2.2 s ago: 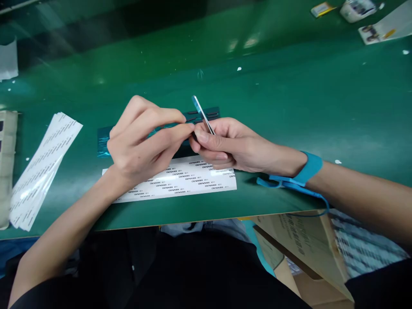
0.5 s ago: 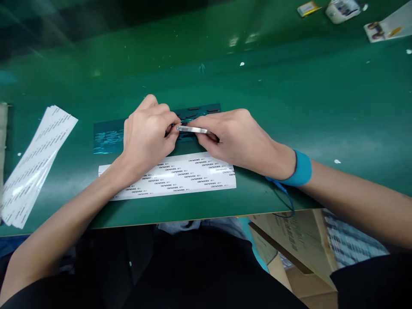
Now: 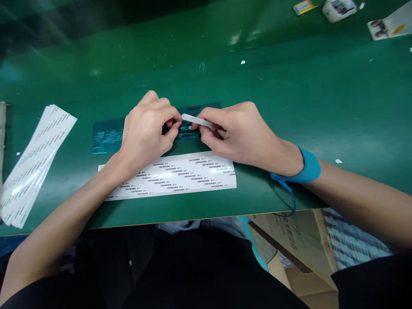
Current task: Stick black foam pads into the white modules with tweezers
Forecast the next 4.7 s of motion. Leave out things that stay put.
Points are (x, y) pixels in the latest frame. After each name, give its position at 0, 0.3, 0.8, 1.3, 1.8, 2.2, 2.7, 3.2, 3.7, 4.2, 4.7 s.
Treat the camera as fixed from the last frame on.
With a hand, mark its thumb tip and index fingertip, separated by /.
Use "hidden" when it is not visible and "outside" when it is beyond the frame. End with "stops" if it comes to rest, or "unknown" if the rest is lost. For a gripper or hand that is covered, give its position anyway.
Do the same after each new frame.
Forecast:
metal tweezers: (205, 123) (205, 123) (207, 121) (205, 117) (223, 112) (228, 97) (229, 105) (218, 114) (227, 93) (203, 125) (200, 129)
black foam pad: hidden hidden hidden hidden (190, 118) (193, 109) (190, 112) (192, 122) (193, 116) hidden hidden
left hand: (175, 121)/(177, 127) (174, 120)/(177, 127) (182, 124)/(180, 133) (181, 119)/(178, 126) (184, 113)/(183, 123) (189, 109)/(187, 112) (189, 112)/(190, 119) (191, 123)/(194, 129) (189, 116)/(192, 122) (186, 122)/(188, 132) (178, 124)/(185, 128)
right hand: (207, 130)/(199, 138) (206, 131)/(199, 139) (204, 128)/(196, 132) (203, 129)/(197, 129) (196, 119)/(207, 128) (193, 115)/(205, 121) (193, 119)/(197, 124) (200, 122)/(207, 133) (201, 110)/(206, 126) (205, 127)/(195, 134) (203, 131)/(193, 133)

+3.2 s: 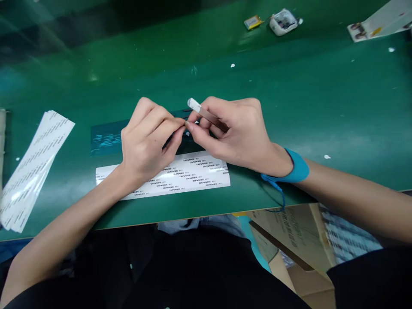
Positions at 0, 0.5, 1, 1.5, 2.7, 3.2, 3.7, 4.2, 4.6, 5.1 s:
metal tweezers: (209, 116) (217, 96) (197, 126) (195, 131) (200, 134) (205, 126) (217, 94) (192, 135) (179, 141) (179, 141)
black foam pad: hidden hidden hidden hidden (178, 120) (179, 121) (167, 115) (161, 129) hidden hidden
left hand: (185, 125)/(188, 131) (182, 119)/(186, 124) (181, 124)/(184, 133) (172, 126)/(179, 129) (183, 118)/(176, 123) (183, 120)/(176, 123) (163, 118)/(166, 118) (158, 129)/(162, 134) (153, 130)/(156, 139) (146, 131)/(154, 140)
right hand: (192, 124)/(200, 134) (193, 112)/(199, 127) (199, 128)/(190, 135) (197, 132)/(188, 134) (184, 132)/(179, 127) (190, 124)/(190, 127) (197, 105)/(187, 111) (191, 133)/(175, 129) (176, 141)/(166, 129) (177, 142)/(168, 129)

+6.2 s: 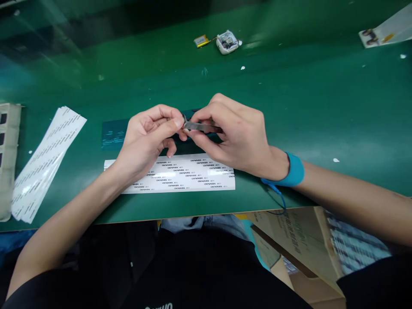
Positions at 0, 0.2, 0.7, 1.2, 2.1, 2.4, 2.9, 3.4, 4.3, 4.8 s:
metal tweezers: (206, 128) (207, 131) (216, 114) (205, 120) (194, 136) (195, 134) (212, 114) (200, 117) (189, 146) (186, 146)
black foam pad: (185, 120) (184, 121) (192, 125) hidden hidden hidden hidden hidden hidden hidden
left hand: (192, 122)/(181, 125) (186, 120)/(178, 124) (188, 125)/(189, 114) (180, 125)/(183, 133) (177, 130)/(176, 136) (172, 130)/(173, 133) (198, 122)/(190, 127) (182, 126)/(188, 136) (170, 132)/(161, 150) (166, 137)/(164, 142)
right hand: (190, 128)/(189, 129) (187, 132)/(187, 128) (197, 118)/(205, 133) (197, 121)/(192, 129) (192, 135)/(186, 137) (192, 136)/(186, 138) (186, 136)/(195, 143) (189, 130)/(199, 153) (191, 144)/(176, 136) (195, 143)/(172, 134)

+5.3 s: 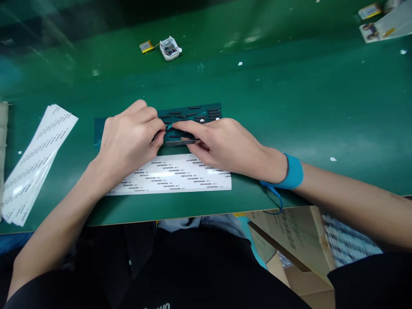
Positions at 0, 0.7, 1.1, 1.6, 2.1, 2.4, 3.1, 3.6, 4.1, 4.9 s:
metal tweezers: (185, 142) (188, 139) (189, 139) (186, 144) (194, 131) (192, 138) (202, 126) (200, 126) (202, 120) (195, 133)
black foam pad: hidden hidden hidden hidden hidden hidden (179, 119) (185, 131) hidden hidden
left hand: (161, 129)/(159, 138) (158, 134)/(162, 143) (159, 139)/(161, 142) (161, 129)/(162, 135) (164, 132)/(165, 140) (173, 136)/(176, 143) (185, 119)/(176, 125) (180, 134)/(187, 137) (174, 136)/(177, 146) (180, 138)/(177, 144)
right hand: (189, 141)/(174, 126) (191, 140)/(174, 129) (194, 140)/(177, 132) (192, 140)/(179, 135) (197, 133)/(185, 128) (194, 138)/(182, 139) (181, 134)/(188, 133) (185, 131)/(201, 139) (196, 124)/(194, 128) (191, 135)/(192, 137)

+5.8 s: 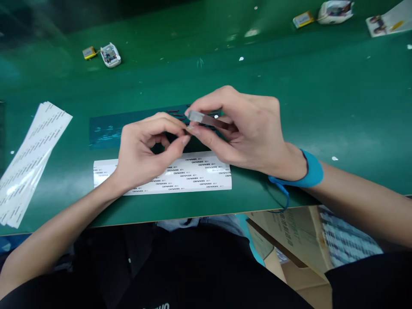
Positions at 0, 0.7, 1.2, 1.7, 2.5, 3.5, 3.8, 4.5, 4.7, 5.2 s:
metal tweezers: (213, 122) (208, 134) (202, 128) (200, 130) (189, 121) (200, 130) (194, 125) (198, 125) (196, 124) (188, 121)
left hand: (186, 137)/(192, 143) (182, 141)/(180, 148) (184, 136)/(186, 140) (186, 137)/(191, 145) (183, 136)/(182, 142) (181, 126)/(178, 131) (172, 128)/(176, 133) (173, 133)/(178, 140) (173, 132)/(178, 137) (176, 131)/(183, 134)
right hand: (193, 126)/(189, 126) (194, 140)/(189, 143) (195, 132)/(195, 140) (204, 131)/(196, 138) (189, 125)/(189, 126) (189, 124)/(184, 130) (186, 129)/(190, 138) (192, 128)/(184, 134) (193, 126)/(188, 135) (185, 127)/(188, 134)

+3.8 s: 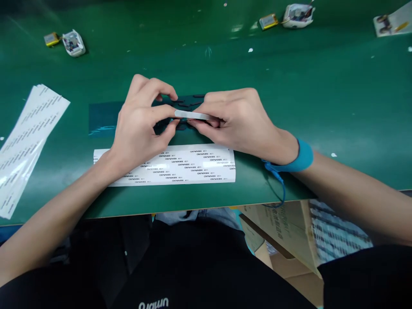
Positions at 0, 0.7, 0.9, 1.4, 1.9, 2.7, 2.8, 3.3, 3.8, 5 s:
metal tweezers: (199, 116) (203, 116) (201, 115) (192, 111) (191, 112) (219, 114) (220, 113) (248, 94) (230, 118) (233, 122)
white module with wired yellow battery: (74, 44) (74, 44) (74, 44) (74, 44) (74, 44) (27, 43) (18, 43) hidden (174, 104) (180, 113)
left hand: (177, 117)/(180, 124) (177, 124)/(182, 131) (178, 122)/(181, 128) (181, 121)/(187, 125) (183, 121)/(190, 129) (39, 37)/(31, 45) (40, 48)/(23, 46) (214, 75)/(206, 44) (192, 116)/(202, 104) (196, 122)/(196, 115)
right hand: (191, 119)/(195, 129) (197, 119)/(188, 125) (199, 117)/(192, 127) (190, 117)/(191, 125) (192, 117)/(198, 127) (212, 112)/(200, 122) (212, 110)/(202, 120) (212, 102)/(210, 70) (208, 110)/(197, 113) (203, 114)/(194, 116)

